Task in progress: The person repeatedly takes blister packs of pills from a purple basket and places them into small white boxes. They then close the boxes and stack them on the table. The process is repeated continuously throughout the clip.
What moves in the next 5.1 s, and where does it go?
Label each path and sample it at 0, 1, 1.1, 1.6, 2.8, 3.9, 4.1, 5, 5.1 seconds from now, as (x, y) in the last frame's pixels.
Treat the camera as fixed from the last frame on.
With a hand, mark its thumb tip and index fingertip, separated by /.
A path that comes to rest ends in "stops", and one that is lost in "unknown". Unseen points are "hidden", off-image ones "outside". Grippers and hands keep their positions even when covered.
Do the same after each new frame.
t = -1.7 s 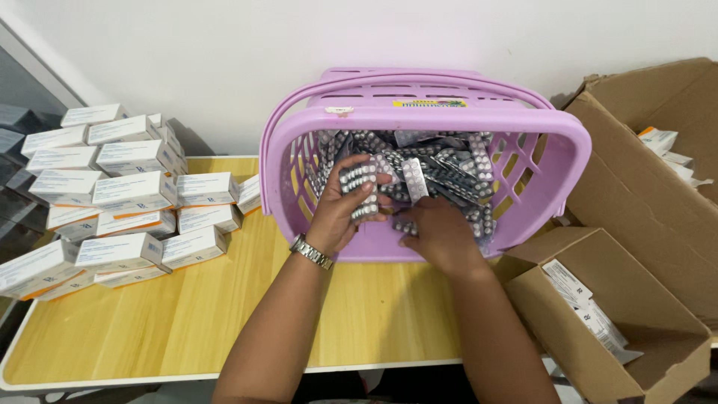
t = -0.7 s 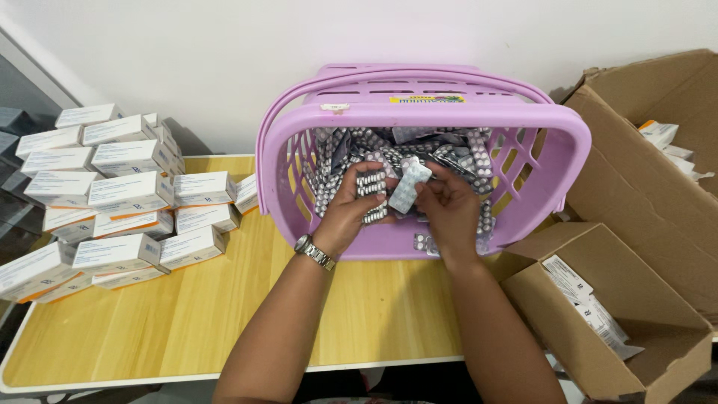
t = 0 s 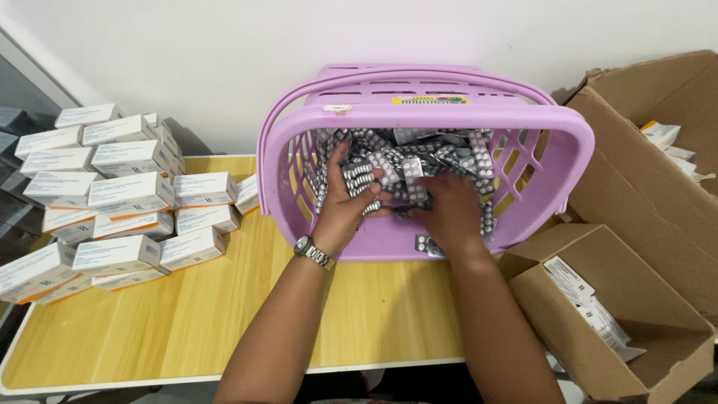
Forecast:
stack of silver blister packs: (361, 187) (356, 187) (351, 185) (353, 190) (399, 214) (467, 294) (471, 292) (586, 240) (583, 243)
left hand: (375, 189)/(349, 147) (369, 181)/(355, 157) (363, 181)/(347, 152) (365, 182)/(354, 164) (413, 215)/(397, 167) (481, 290)/(485, 266) (486, 287)/(489, 263) (618, 273)/(599, 220) (609, 275)/(591, 222)
right hand: (416, 205)/(420, 183) (385, 203)/(379, 186) (398, 194)/(394, 172) (414, 173)/(412, 166) (400, 249)/(420, 224) (593, 296)/(593, 298) (585, 296)/(598, 295) (664, 316)/(670, 271) outside

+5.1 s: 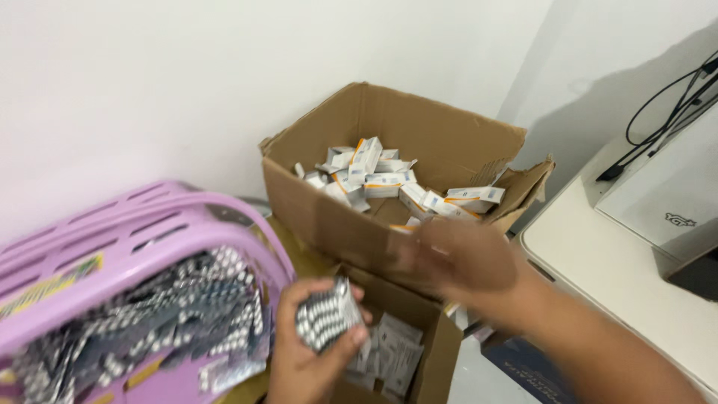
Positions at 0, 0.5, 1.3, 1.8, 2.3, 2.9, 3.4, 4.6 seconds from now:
stack of silver blister packs: (328, 316) (343, 335) (344, 342) (264, 353) outside outside outside outside
folded paper leaflet: (352, 303) (360, 318) (369, 336) (296, 335) hidden hidden hidden hidden
small white and orange medicine box: hidden hidden (454, 199) (383, 129) outside outside outside outside
left hand: (358, 335)/(326, 290) (301, 306)/(348, 310) (328, 308)/(354, 313) (307, 366)/(251, 310) outside outside outside outside
right hand: (406, 266)/(401, 245) (445, 198)/(438, 191) (420, 189)/(405, 155) (384, 153)/(388, 103) outside outside outside outside

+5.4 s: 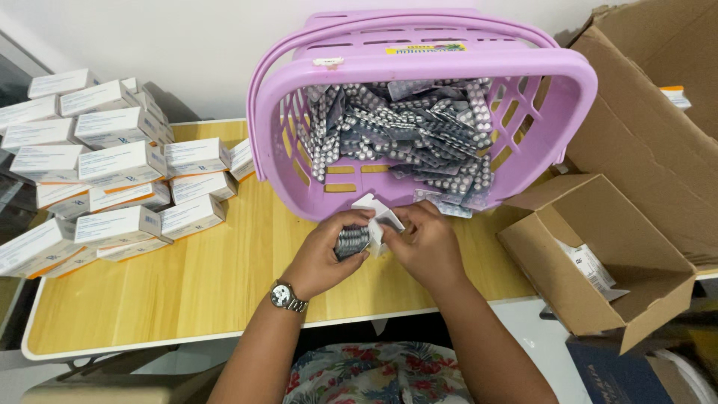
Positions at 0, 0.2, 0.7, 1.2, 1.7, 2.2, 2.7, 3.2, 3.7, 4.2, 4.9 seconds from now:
stack of silver blister packs: (351, 241) (352, 240) (296, 224) (307, 226) (317, 229) (316, 227) (317, 227) (336, 216) (348, 206) (346, 204) (356, 208)
folded paper leaflet: hidden hidden (317, 219) (327, 221) (335, 225) (333, 219) (333, 220) (353, 207) (362, 195) (357, 191) (367, 196)
small white and orange medicine box: (381, 224) (382, 224) (369, 222) (364, 241) (359, 227) (365, 226) (362, 226) (373, 229) (378, 231) (374, 232) (381, 232)
left hand: (365, 255)/(365, 222) (365, 254)/(364, 222) (311, 219)/(301, 182) (325, 221)/(314, 191) (333, 223)/(323, 196) (332, 221)/(319, 196) (333, 223)/(316, 194) (364, 226)/(316, 187) (377, 208)/(333, 174) (363, 194)/(328, 174) (381, 214)/(342, 177)
right hand: (386, 230)/(390, 214) (378, 231)/(384, 211) (364, 239)/(375, 214) (373, 230)/(381, 223) (366, 242)/(351, 239) (350, 247)/(379, 207) (353, 243)/(370, 207) (357, 245)/(374, 207) (356, 242)/(385, 213) (355, 248)/(390, 204) (375, 247)/(384, 216)

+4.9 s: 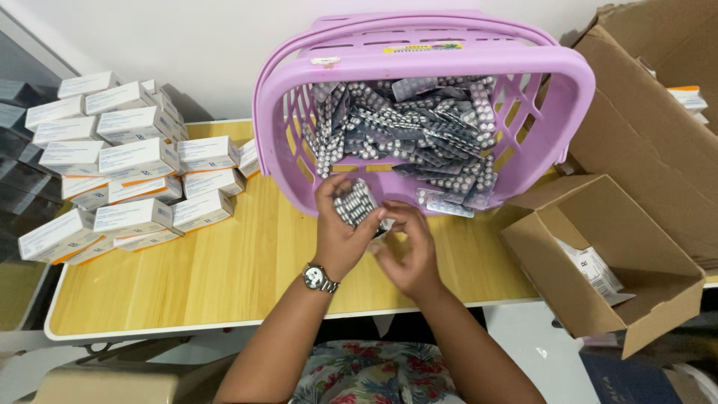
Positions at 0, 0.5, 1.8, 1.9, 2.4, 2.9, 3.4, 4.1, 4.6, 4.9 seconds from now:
stack of silver blister packs: (356, 205) (366, 207) (362, 223) (363, 226) (361, 230) (373, 229) stops
folded paper leaflet: (367, 194) (379, 194) (400, 205) (398, 208) (398, 222) (402, 209) (409, 208) (383, 220) hidden hidden
left hand: (380, 211)/(342, 176) (388, 224)/(367, 184) (379, 236)/(369, 201) (381, 238)/(371, 206) (379, 239)/(365, 207) (390, 239)/(387, 214) (386, 248)/(394, 216) (381, 250)/(351, 174) stops
right hand: (375, 245)/(383, 214) (381, 229)/(388, 209) (398, 214)/(396, 205) (399, 215)/(402, 214) (390, 225)/(400, 223) (397, 209)/(407, 211) (402, 209)/(413, 210) (406, 216)/(398, 208) (394, 219)/(386, 201) (384, 213)/(377, 207)

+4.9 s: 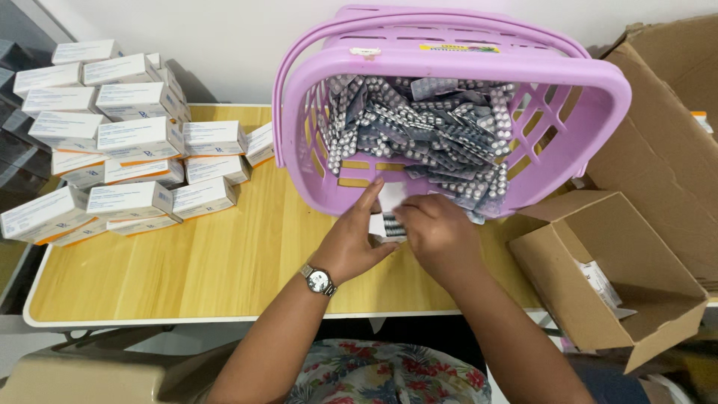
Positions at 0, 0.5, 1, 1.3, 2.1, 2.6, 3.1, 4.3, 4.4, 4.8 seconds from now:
small white and orange medicine box: (389, 222) (397, 220) (402, 222) (401, 224) (402, 222) (406, 219) (402, 220) (89, 218) (154, 206) (195, 180)
left hand: (394, 248)/(377, 173) (396, 238)/(368, 194) (401, 238)/(396, 211) (396, 239)/(384, 211) (398, 244)/(395, 221) (397, 238)/(387, 222) (399, 239)/(389, 211) (96, 239)/(72, 202) (155, 229)/(139, 190) (191, 186)/(200, 179)
right hand: (407, 214)/(401, 207) (446, 218)/(436, 204) (412, 216)/(425, 185) (418, 220)/(419, 193) (413, 234)/(403, 226) (403, 237)/(409, 220) (405, 239)/(415, 220) (374, 268)/(374, 254) (374, 268)/(374, 254) (373, 272)/(374, 260)

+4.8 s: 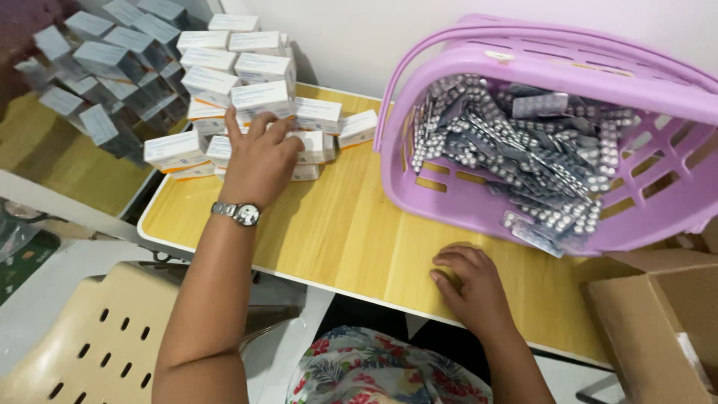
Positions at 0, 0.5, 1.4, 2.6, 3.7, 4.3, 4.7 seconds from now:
folded paper leaflet: hidden hidden (671, 315) outside (704, 190) (451, 221) (448, 216)
small white and orange medicine box: hidden hidden outside outside outside (472, 253) (473, 241)
left hand: (292, 152)/(300, 147) (519, 306)/(530, 304) (663, 356)/(693, 349) outside (684, 233)/outside (464, 263)/(472, 230) (461, 237)/(458, 230)
right hand: (434, 276)/(437, 264) (503, 351)/(520, 349) (696, 337)/(690, 310) outside outside (478, 268)/(492, 248) (468, 257)/(482, 226)

